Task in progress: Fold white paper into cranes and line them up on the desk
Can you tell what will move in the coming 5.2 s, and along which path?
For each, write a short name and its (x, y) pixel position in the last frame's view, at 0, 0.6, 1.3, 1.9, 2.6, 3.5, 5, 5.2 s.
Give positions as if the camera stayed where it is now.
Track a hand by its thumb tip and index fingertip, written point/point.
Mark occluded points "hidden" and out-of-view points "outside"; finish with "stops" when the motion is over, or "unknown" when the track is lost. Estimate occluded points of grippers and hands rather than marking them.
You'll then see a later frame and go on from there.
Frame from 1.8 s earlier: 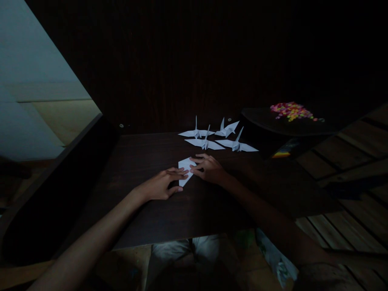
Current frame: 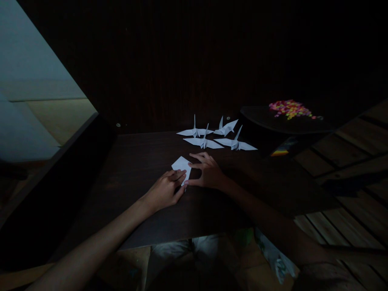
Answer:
left hand: (186, 186)/(189, 177) (186, 187)/(189, 176) (187, 187)/(190, 176) (187, 186)/(189, 175) (186, 184)/(186, 172) (186, 184)/(187, 173) (173, 180)/(182, 167) (174, 178)/(181, 167)
right hand: (187, 183)/(187, 167) (189, 170)/(188, 169) (190, 177)/(186, 173) (189, 175)/(187, 170) (190, 172)/(185, 168) (191, 168)/(185, 163) stops

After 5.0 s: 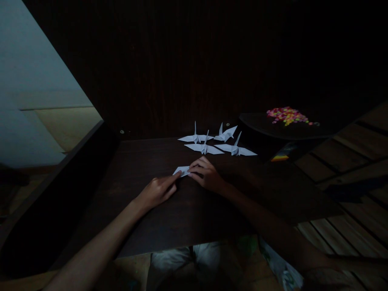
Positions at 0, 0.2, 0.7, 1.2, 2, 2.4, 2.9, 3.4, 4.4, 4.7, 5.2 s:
partly folded white origami paper: (182, 172) (185, 175) (191, 185) (191, 189) (191, 187) (191, 185) (196, 181) (193, 169) (184, 178) (182, 180) (183, 171)
left hand: (175, 185)/(183, 172) (176, 183)/(182, 173) (185, 187)/(183, 187) (186, 190)/(183, 191) (186, 188)/(183, 193) (186, 189)/(184, 193) (186, 195)/(185, 195) (183, 188)/(182, 188) (186, 185)/(188, 186) (187, 191)/(186, 190) (186, 191)/(184, 187)
right hand: (189, 175)/(187, 175) (190, 173)/(190, 174) (189, 175)/(189, 175) (189, 176)/(189, 177) (187, 175)/(186, 176) (189, 173)/(188, 174) (192, 169)/(192, 170) (194, 165)/(192, 160) (185, 178)/(190, 181) (184, 179)/(189, 183) (188, 168)/(193, 179)

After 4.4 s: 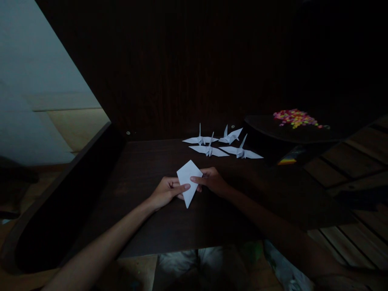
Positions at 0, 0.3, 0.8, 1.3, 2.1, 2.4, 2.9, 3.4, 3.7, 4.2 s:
partly folded white origami paper: (189, 180) (187, 182) (188, 173) (188, 171) (193, 164) (193, 165) (187, 184) (186, 186) (187, 184) (191, 174)
left hand: (192, 187)/(193, 188) (192, 193)/(191, 192) (191, 193)/(189, 189) (190, 193)/(188, 190) (191, 190)/(188, 191) (191, 190)/(185, 194) (185, 180)/(185, 189) (180, 177)/(182, 185) (182, 176)/(184, 187) (191, 191)/(190, 188)
right hand: (191, 180)/(195, 183) (189, 180)/(194, 185) (193, 170)/(198, 181) (190, 176)/(195, 184) (195, 169)/(198, 179) (196, 167)/(200, 178) (193, 176)/(195, 187) (194, 174)/(195, 189) (193, 176)/(195, 186) (195, 170)/(197, 180)

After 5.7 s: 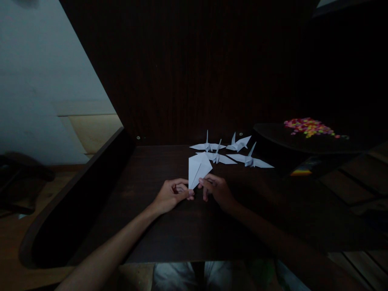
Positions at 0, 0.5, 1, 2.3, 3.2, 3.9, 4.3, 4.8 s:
partly folded white origami paper: (199, 168) (203, 174) (205, 175) (195, 193) (194, 198) (197, 200) (197, 205) (197, 202)
left hand: (195, 193)/(194, 188) (190, 192)/(196, 180) (195, 201)/(201, 187) (192, 189)/(190, 179) (195, 192)/(195, 188) (194, 192)/(199, 193) (192, 194)/(195, 188) (192, 189)/(193, 192)
right hand: (199, 179)/(201, 185) (195, 186)/(200, 184) (197, 186)/(198, 186) (195, 193)/(195, 202) (196, 190)/(193, 187) (197, 190)/(193, 187) (198, 190)/(193, 191) (201, 188)/(193, 191)

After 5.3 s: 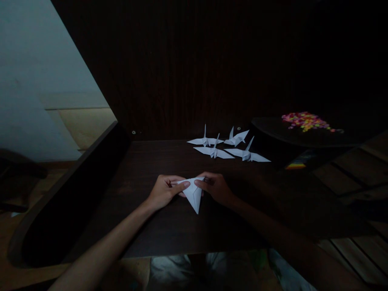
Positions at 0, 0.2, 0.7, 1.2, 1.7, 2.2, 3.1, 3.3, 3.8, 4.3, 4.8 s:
partly folded white origami paper: (193, 192) (193, 193) (195, 196) (194, 196) (193, 203) (192, 197) (191, 193) (190, 192) (189, 187) (190, 185) (193, 191)
left hand: (191, 184)/(191, 186) (192, 185)/(192, 187) (191, 187)/(193, 188) (189, 182)/(191, 192) (193, 193)/(192, 195) (192, 189)/(191, 188) (186, 176)/(188, 189) (189, 180)/(191, 187) (197, 192)/(197, 188) (196, 190)/(195, 192) (196, 196)/(193, 199)
right hand: (194, 183)/(194, 184) (195, 181)/(195, 186) (197, 182)/(196, 189) (198, 182)/(197, 191) (194, 190)/(193, 197) (196, 181)/(198, 193) (191, 188)/(196, 190) (190, 189)/(196, 189) (192, 183)/(197, 187) (194, 183)/(199, 192) (195, 185)/(204, 193)

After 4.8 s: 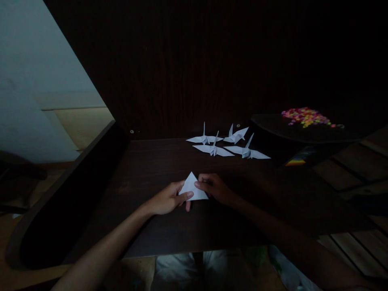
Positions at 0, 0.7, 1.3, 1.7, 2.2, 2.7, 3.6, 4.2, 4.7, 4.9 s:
partly folded white origami paper: (193, 189) (197, 201) (196, 196) (193, 187) (191, 177) (190, 178) (193, 175) (195, 195) (191, 186) (191, 185)
left hand: (196, 194)/(193, 198) (198, 205)/(196, 210) (199, 197)/(196, 205) (196, 188)/(193, 197) (190, 178)/(192, 182) (196, 187)/(192, 184) (193, 186)/(193, 180) (183, 176)/(195, 175) (193, 189)/(188, 179) (192, 183)/(187, 180)
right hand: (194, 184)/(203, 191) (195, 184)/(205, 198) (197, 181)/(206, 194) (195, 184)/(205, 193) (192, 188)/(196, 170) (199, 175)/(197, 171) (201, 172)/(201, 169) (200, 180)/(200, 177) (202, 169)/(194, 173) (193, 181)/(192, 179)

